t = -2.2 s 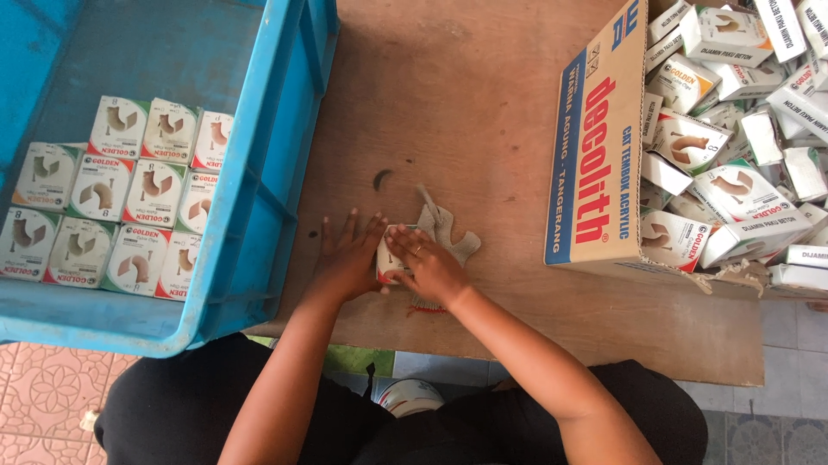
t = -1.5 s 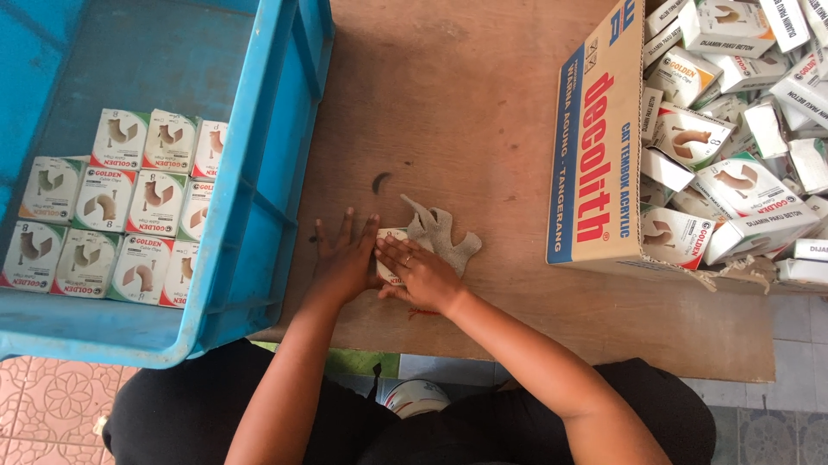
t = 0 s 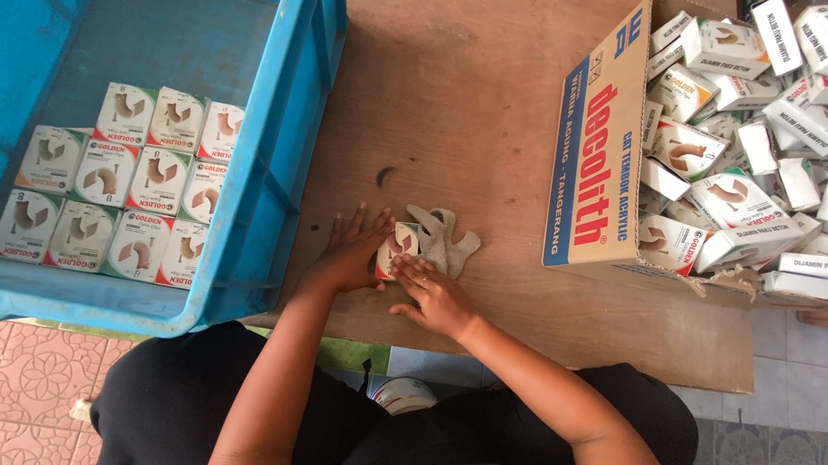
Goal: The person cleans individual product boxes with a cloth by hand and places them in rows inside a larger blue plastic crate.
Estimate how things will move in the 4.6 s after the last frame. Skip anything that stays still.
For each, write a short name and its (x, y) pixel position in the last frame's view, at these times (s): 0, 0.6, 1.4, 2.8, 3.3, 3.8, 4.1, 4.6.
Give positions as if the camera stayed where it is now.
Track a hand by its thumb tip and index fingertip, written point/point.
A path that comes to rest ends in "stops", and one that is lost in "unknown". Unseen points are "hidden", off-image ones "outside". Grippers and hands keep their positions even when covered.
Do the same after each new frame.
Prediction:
left hand: (387, 289)/(394, 221) (379, 285)/(395, 222) (383, 286)/(395, 220) (385, 288)/(397, 223) (386, 285)/(386, 205) (384, 289)/(395, 219) stops
right hand: (388, 312)/(391, 270) (376, 320)/(379, 285) (375, 284)/(384, 243) (400, 287)/(401, 257) (375, 267)/(382, 234) (395, 291)/(402, 255) (404, 270)/(404, 245) (381, 283)/(384, 257)

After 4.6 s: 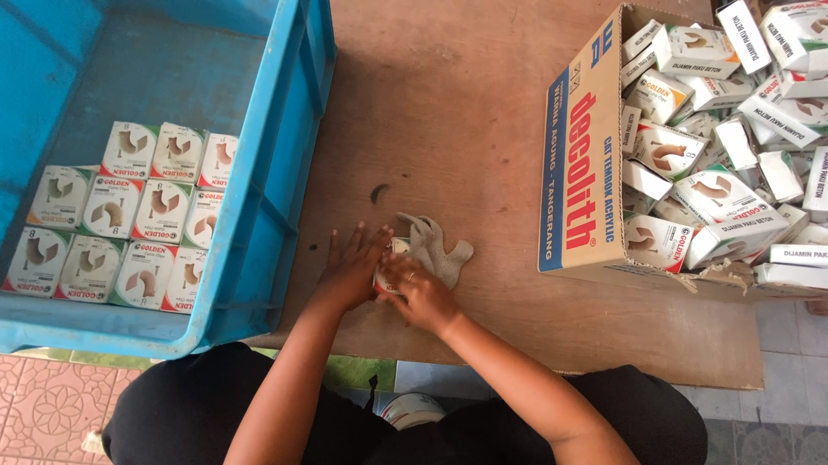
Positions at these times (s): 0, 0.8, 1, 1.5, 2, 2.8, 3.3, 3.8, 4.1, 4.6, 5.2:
left hand: (383, 299)/(389, 232) (383, 303)/(388, 228) (383, 302)/(387, 228) (382, 302)/(387, 230) (384, 303)/(388, 229) (385, 301)/(379, 217) (388, 300)/(390, 232) (391, 278)/(396, 229) (393, 261)/(397, 237) (392, 258)/(394, 240) (387, 304)/(392, 265)
right hand: (379, 297)/(381, 272) (408, 289)/(406, 265) (401, 288)/(404, 263) (399, 298)/(404, 271) (382, 299)/(380, 260) (390, 282)/(396, 246) (397, 277)/(408, 228) (395, 293)/(397, 237) (392, 289)/(395, 240) (404, 249)/(404, 238) (392, 297)/(394, 288)

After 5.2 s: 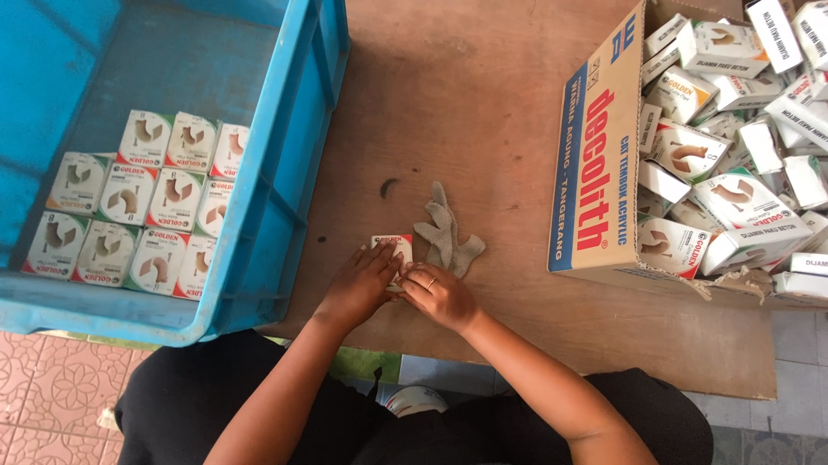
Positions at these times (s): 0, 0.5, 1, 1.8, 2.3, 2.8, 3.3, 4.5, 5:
grey cloth work glove: (446, 247) (446, 247) (438, 251) (434, 248) (430, 257) stops
left hand: (394, 299)/(399, 260) (392, 304)/(393, 260) (393, 302)/(392, 250) (393, 301)/(390, 252) (393, 301)/(390, 251) (394, 302)/(391, 244) (396, 300)/(393, 239) (384, 306)/(383, 239) (383, 304)/(385, 239)
right hand: (399, 293)/(401, 284) (396, 300)/(399, 284) (435, 238)/(424, 231) (426, 292)/(403, 279) (408, 334)/(401, 292) (393, 322)/(395, 276) (387, 299)/(396, 254) (387, 324)/(395, 278) (391, 324)/(395, 283)

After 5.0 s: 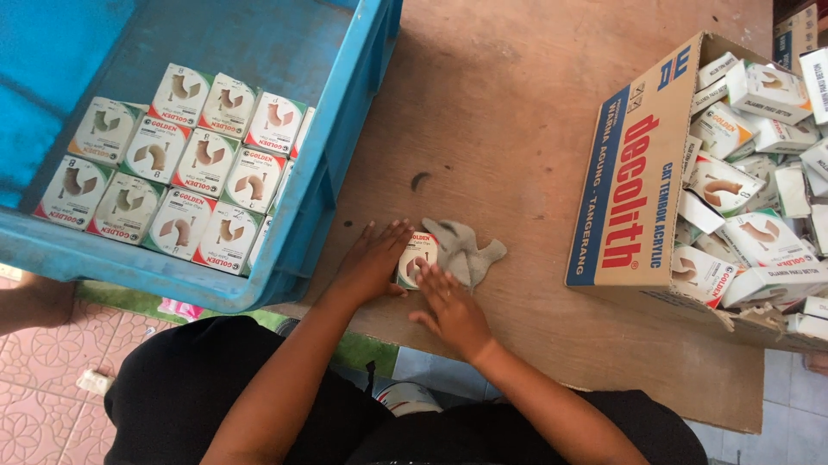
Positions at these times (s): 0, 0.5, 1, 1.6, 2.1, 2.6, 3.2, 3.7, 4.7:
left hand: (404, 295)/(413, 231) (405, 295)/(413, 231) (402, 293)/(409, 216) (403, 298)/(408, 214) (402, 296)/(414, 219) stops
right hand: (408, 316)/(416, 276) (403, 325)/(414, 281) (403, 295)/(411, 258) (398, 267)/(404, 235) (401, 295)/(401, 261) (409, 308)/(405, 287) (411, 281)/(415, 255) (402, 262)/(405, 244) (429, 256)/(428, 237)

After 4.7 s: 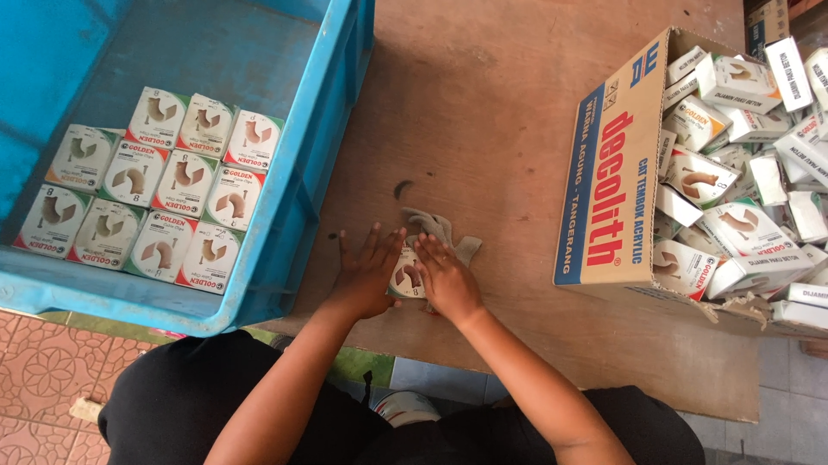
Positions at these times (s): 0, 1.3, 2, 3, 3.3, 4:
right hand: (415, 264)/(414, 245) (412, 308)/(407, 289) (390, 270)/(391, 249) (398, 304)/(392, 290) (414, 265)/(411, 247) (394, 266)/(394, 249)

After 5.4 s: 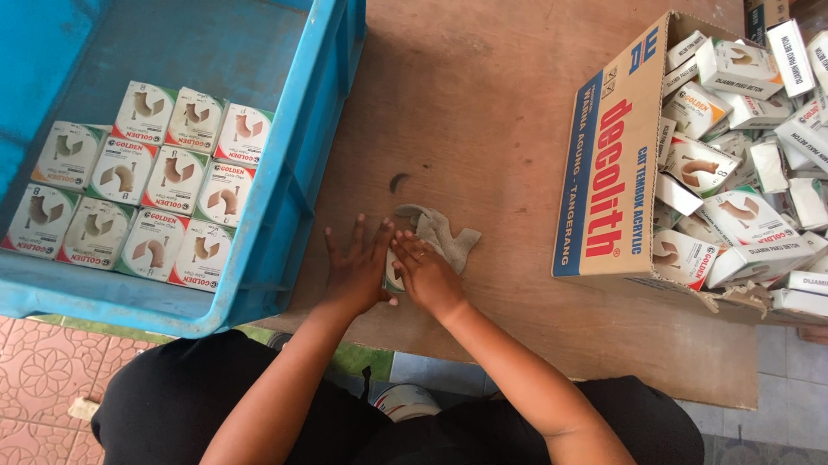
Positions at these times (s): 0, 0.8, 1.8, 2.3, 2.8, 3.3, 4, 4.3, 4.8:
left hand: (394, 302)/(389, 225) (396, 301)/(395, 234) (391, 295)/(392, 230) (392, 296)/(393, 226) (389, 294)/(393, 226) (395, 303)/(398, 233) (397, 303)/(399, 236) stops
right hand: (392, 263)/(391, 242) (409, 285)/(407, 268) (391, 288)/(390, 271) (391, 304)/(390, 287) (388, 300)/(389, 289) (420, 282)/(416, 262) (417, 248)/(413, 229) (398, 311)/(402, 240) (414, 310)/(406, 238)

